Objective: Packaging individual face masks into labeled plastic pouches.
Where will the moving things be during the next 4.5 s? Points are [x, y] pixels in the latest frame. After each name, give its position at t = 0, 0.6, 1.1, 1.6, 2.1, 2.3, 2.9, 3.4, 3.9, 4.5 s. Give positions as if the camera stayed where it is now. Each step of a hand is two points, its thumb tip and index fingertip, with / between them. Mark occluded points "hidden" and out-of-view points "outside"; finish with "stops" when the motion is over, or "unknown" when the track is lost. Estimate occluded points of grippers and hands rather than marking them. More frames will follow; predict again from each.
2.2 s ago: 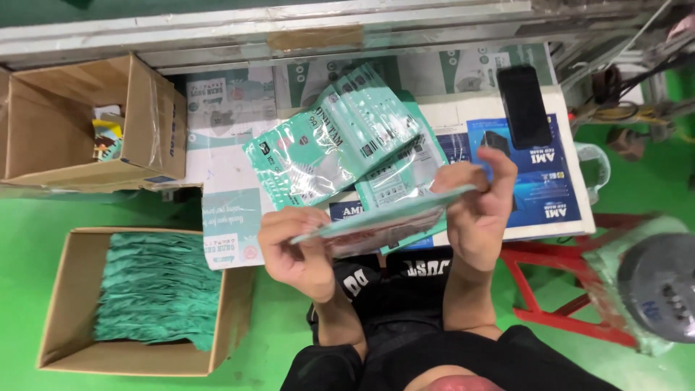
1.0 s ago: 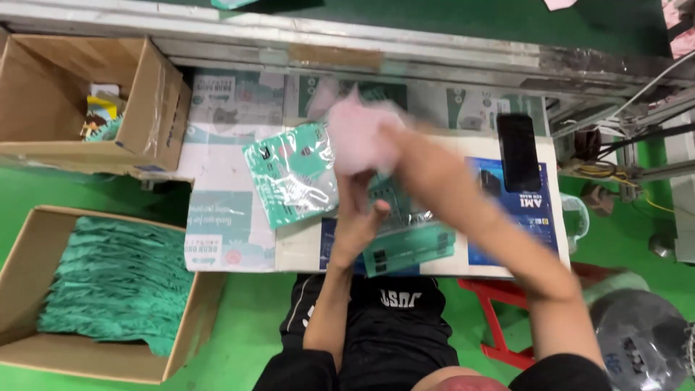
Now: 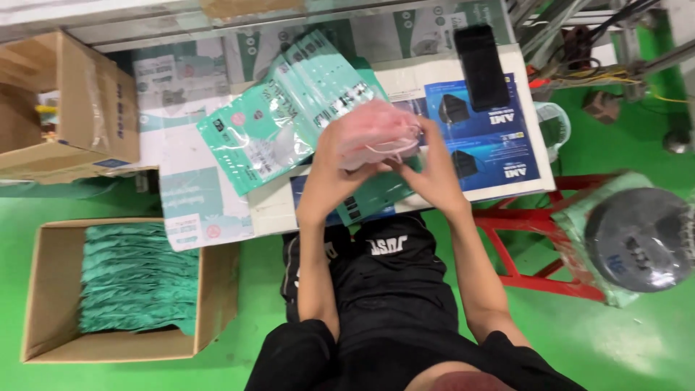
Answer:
stack of pink face masks: [377, 134] [386, 149] [465, 144] [472, 202] [475, 219] [426, 261] [392, 260] [455, 183] [402, 189] [389, 175]
teal labeled plastic pouch: [375, 190] [375, 190] [375, 190] [375, 190] [371, 156] [373, 161] [386, 189] [371, 143] [375, 145] [401, 164]
left hand: [386, 174]/[376, 131] [392, 180]/[374, 133] [390, 199]/[383, 165] [364, 207]/[377, 176] [365, 208]/[374, 183] [363, 194]/[370, 180] [347, 184]/[364, 164] [393, 192]/[399, 162] [396, 201]/[399, 183] [414, 233]/[425, 213]
right hand: [385, 173]/[406, 116] [386, 177]/[395, 152] [448, 177]/[463, 159] [469, 225]/[484, 192] [473, 242]/[487, 211] [447, 267]/[436, 240] [429, 255]/[407, 236] [445, 207]/[454, 184] [411, 203]/[422, 170] [412, 214]/[419, 195]

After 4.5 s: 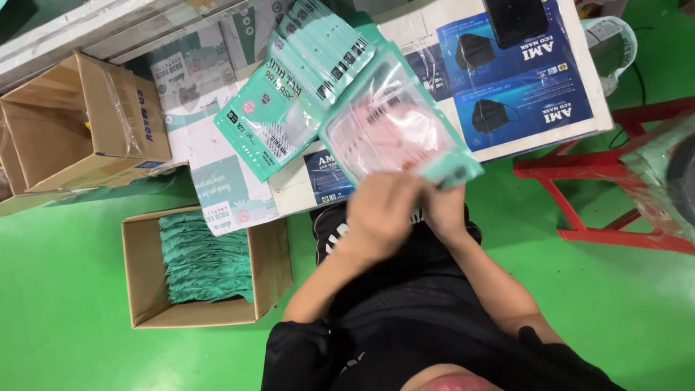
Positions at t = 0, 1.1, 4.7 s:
teal labeled plastic pouch: [393, 125] [348, 204] hidden
left hand: [413, 199]/[421, 178] [362, 199]/[349, 191] [323, 80]/[311, 62]
right hand: [422, 175]/[430, 152] [394, 189]/[380, 178] unknown

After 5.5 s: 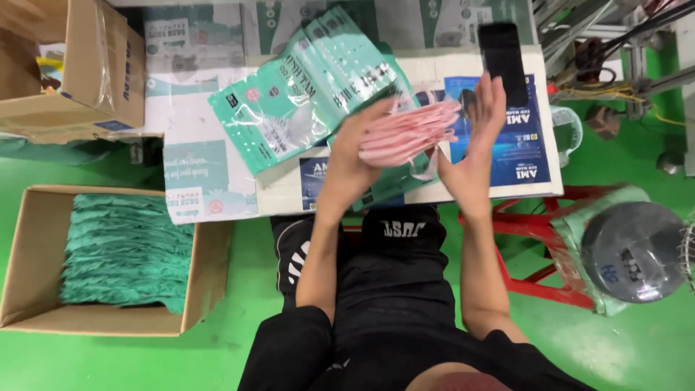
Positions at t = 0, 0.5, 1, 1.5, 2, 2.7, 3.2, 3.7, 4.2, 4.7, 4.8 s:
stack of pink face masks: [407, 133] [398, 133] [474, 123] [497, 194] [416, 233] [445, 197] [408, 185] [391, 175] [399, 179] [401, 186] hidden
teal labeled plastic pouch: [391, 179] [391, 179] [391, 179] [407, 138] [446, 154] [406, 144] [417, 139] [419, 144] [407, 159] [441, 205] [472, 239]
left hand: [402, 148]/[394, 104] [397, 164]/[373, 105] [404, 183]/[399, 155] [379, 185]/[389, 164] [395, 177]/[422, 154] [420, 187]/[431, 159] [419, 197]/[423, 187] [434, 220]/[444, 199] [419, 211]/[428, 198] [442, 228]/[447, 214] [438, 228]/[444, 213]
right hand: [413, 144]/[478, 86] [402, 161]/[408, 136] [466, 152]/[484, 130] [492, 217]/[501, 185] [445, 227]/[434, 209] [443, 203]/[444, 175] [420, 196]/[430, 172] [416, 201]/[421, 167] [407, 199]/[412, 173] [422, 224]/[428, 208] [444, 232]/[444, 217]

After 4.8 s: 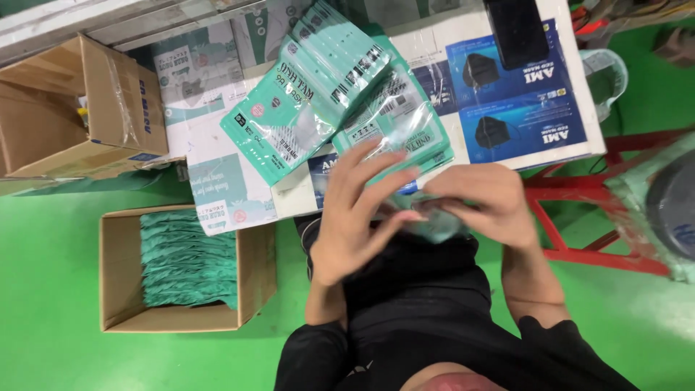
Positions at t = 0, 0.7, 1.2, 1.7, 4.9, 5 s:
teal labeled plastic pouch: [424, 215] [382, 164] [352, 148] [330, 136] hidden hidden
left hand: [408, 205]/[406, 190] [372, 179]/[360, 167] [335, 153]/[319, 140] [296, 154]/[278, 139] [306, 78]/[298, 65] [311, 80]/[283, 59]
right hand: [431, 205]/[426, 190] [406, 162]/[391, 147] [387, 141]/[373, 127] [379, 137]/[371, 124] unknown

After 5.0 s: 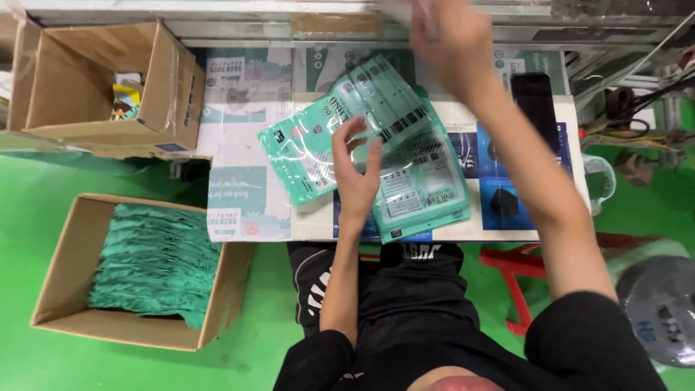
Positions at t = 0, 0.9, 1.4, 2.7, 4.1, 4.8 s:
stack of pink face masks: [404, 11] [435, 180] [439, 182] [536, 205] [467, 278] [496, 296]
teal labeled plastic pouch: [418, 182] [418, 182] [418, 182] [418, 182] [460, 181] [435, 180]
left hand: [380, 143]/[357, 116] [436, 208]/[432, 171] [440, 212]/[414, 145] [407, 234]/[427, 208] [432, 205]/[446, 197] [418, 226]/[451, 201]
right hand: [419, 51]/[413, 34] [442, 198]/[484, 151] [432, 206]/[455, 165] [536, 221]/[558, 202] [491, 299]/[476, 266] [486, 293]/[491, 259]

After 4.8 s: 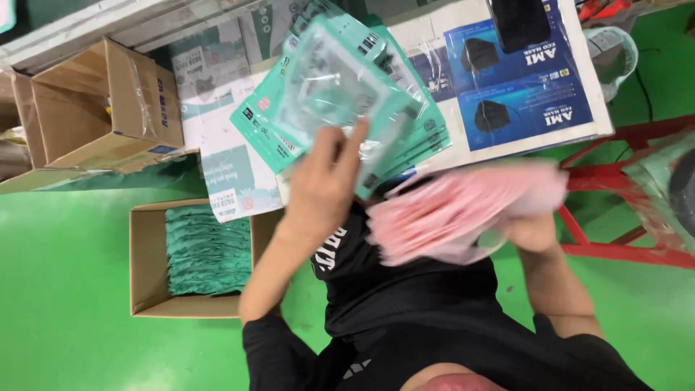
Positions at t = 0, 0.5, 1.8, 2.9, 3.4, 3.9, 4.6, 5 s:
stack of pink face masks: [462, 212] [413, 140] hidden hidden hidden hidden outside hidden
teal labeled plastic pouch: [342, 103] [351, 120] [410, 171] [362, 173] [368, 165] [364, 175] outside hidden
left hand: [350, 157]/[365, 121] [408, 150]/[403, 122] [390, 159]/[384, 134] [368, 182]/[350, 174] [331, 178]/[316, 170] [300, 173]/[285, 174] [265, 112]/[241, 97] [324, 82]/[315, 66]
right hand: [454, 211]/[448, 174] [429, 146]/[430, 118] [431, 164]/[424, 150] [418, 165]/[390, 149] [407, 141]/[392, 129] [408, 164]/[411, 158] outside outside

